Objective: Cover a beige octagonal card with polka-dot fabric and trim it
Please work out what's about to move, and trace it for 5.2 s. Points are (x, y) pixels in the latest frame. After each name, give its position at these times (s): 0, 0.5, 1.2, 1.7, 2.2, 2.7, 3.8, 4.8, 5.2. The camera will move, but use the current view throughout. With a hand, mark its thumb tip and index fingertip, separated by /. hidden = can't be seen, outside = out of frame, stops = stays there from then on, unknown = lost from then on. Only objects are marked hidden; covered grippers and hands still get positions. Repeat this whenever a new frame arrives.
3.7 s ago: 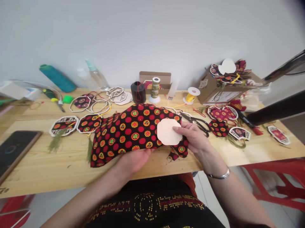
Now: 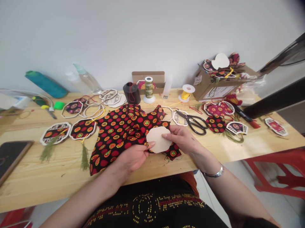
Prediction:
beige octagonal card: (159, 139) (159, 140) (153, 134) (152, 130) (147, 122) (148, 124) (147, 126) (143, 126) (151, 136)
black and red polka-dot fabric: (127, 134) (128, 134) (125, 130) (123, 129) (119, 128) (119, 129) (119, 130) (118, 130) (122, 131)
black scissors: (192, 122) (192, 122) (191, 121) (200, 127) (180, 161) (171, 155) hidden (193, 140) (204, 135)
left hand: (156, 142)/(157, 127) (156, 144)/(158, 130) (149, 139)/(149, 128) (148, 135)/(147, 124) (146, 127)/(142, 115) (146, 130)/(142, 116) (145, 131)/(142, 119) (139, 131)/(135, 119) (147, 140)/(144, 128)
right hand: (161, 136)/(159, 135) (164, 134)/(164, 136) (196, 126)/(193, 121) (194, 130)/(198, 128) (187, 151)/(162, 174) (178, 143)/(152, 160) unknown

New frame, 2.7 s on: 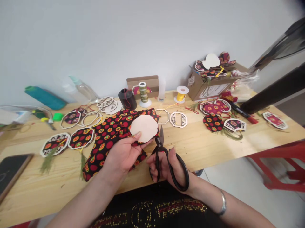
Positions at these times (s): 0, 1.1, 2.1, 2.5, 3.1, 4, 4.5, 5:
beige octagonal card: (144, 128) (143, 130) (140, 130) (149, 140) (152, 145) (148, 142) (146, 139) (143, 136)
black scissors: (165, 158) hidden (190, 141) (196, 135) (196, 135) (196, 135) (196, 135) (190, 139)
left hand: (142, 134)/(138, 121) (141, 135)/(138, 124) (136, 136)/(132, 124) (144, 144)/(142, 132) (150, 147)/(147, 132) (146, 146)/(144, 131) (142, 144)/(140, 131) (139, 142)/(138, 130)

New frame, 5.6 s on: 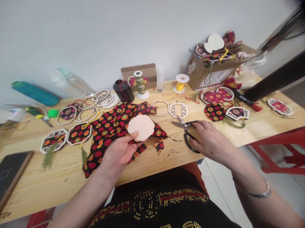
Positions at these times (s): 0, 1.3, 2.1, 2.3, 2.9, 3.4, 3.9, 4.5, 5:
beige octagonal card: (141, 127) (139, 115) (142, 118) (141, 119) (141, 120) (141, 120) (142, 122) (141, 121) (140, 126)
black scissors: (190, 132) (159, 156) (158, 146) (160, 145) (162, 146) (159, 146) (154, 147) (156, 147) (164, 148)
left hand: (137, 133)/(137, 122) (139, 120)/(131, 107) (140, 123)/(136, 111) (140, 125)/(136, 112) (140, 125)/(134, 112) (139, 126)/(135, 114) (140, 127)/(136, 115) (138, 128)/(135, 117) (137, 131)/(135, 120)
right hand: (191, 136)/(192, 129) (170, 137)/(149, 158) (157, 135)/(144, 147) (159, 134)/(146, 146) (160, 135)/(151, 149) (158, 138)/(154, 151) (158, 139)/(154, 152) (161, 138)/(155, 152) (168, 134)/(157, 154)

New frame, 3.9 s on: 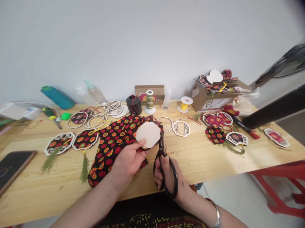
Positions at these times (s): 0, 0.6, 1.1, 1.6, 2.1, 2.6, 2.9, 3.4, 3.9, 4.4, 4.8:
beige octagonal card: (148, 135) (147, 134) (145, 139) (145, 140) (144, 140) (144, 140) (144, 140) (144, 141) stops
black scissors: (163, 162) (164, 162) (169, 165) (169, 165) (169, 166) (169, 165) (168, 165) (168, 164) (169, 163) (172, 164) (175, 162)
left hand: (146, 140)/(143, 128) (144, 140)/(141, 129) (142, 143)/(140, 133) (141, 145)/(140, 135) (141, 146)/(138, 134) (141, 147)/(139, 135) (141, 146)/(138, 135) (141, 147)/(137, 135) (141, 147)/(137, 135) (140, 145)/(136, 132) (140, 145)/(137, 132)
right hand: (163, 155)/(156, 167) (166, 154)/(158, 167) (174, 151)/(160, 170) (172, 158)/(161, 174) (170, 158)/(166, 178) (169, 158)/(164, 177) (168, 158)/(164, 177) (170, 157)/(167, 178) (169, 160)/(165, 174) (172, 159)/(167, 175) (178, 159)/(169, 175)

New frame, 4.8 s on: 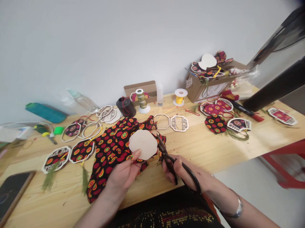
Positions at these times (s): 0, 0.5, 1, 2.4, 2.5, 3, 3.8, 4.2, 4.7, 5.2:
beige octagonal card: (143, 145) (143, 145) (144, 146) (144, 146) (144, 146) (145, 147) (145, 147) (148, 150) stops
black scissors: (173, 163) (173, 163) (175, 163) (176, 164) (175, 165) (176, 165) (181, 167) (178, 165) stops
left hand: (138, 149)/(134, 136) (140, 150)/(135, 136) (141, 150)/(136, 136) (140, 151)/(136, 136) (140, 152)/(136, 137) (141, 151)/(137, 136) (141, 151)/(138, 137) (145, 154)/(142, 138) stops
right hand: (175, 161)/(169, 176) (172, 162)/(172, 176) (173, 166)/(175, 177) (178, 164)/(178, 181) (179, 164)/(179, 180) (177, 165)/(178, 180) (179, 166)/(182, 182) (176, 166)/(180, 179) (172, 169)/(182, 177) (175, 165)/(182, 176)

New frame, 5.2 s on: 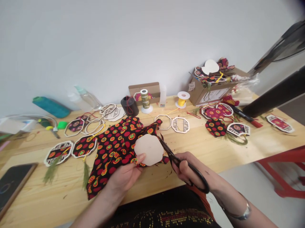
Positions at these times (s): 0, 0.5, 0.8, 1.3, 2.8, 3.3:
beige octagonal card: (149, 149) (149, 152) (150, 153) (151, 155) (151, 159) (151, 159)
black scissors: (179, 163) (180, 165) (178, 166) (177, 165) (186, 163) (185, 164)
left hand: (147, 153)/(143, 136) (146, 155)/(142, 137) (146, 156)/(143, 137) (146, 158)/(145, 141) (148, 161)/(150, 142) (147, 163)/(148, 141)
right hand: (177, 163)/(183, 175) (180, 165)/(179, 176) (175, 167)/(178, 178) (176, 162)/(182, 179) (178, 172)/(196, 170) (176, 174)/(193, 172)

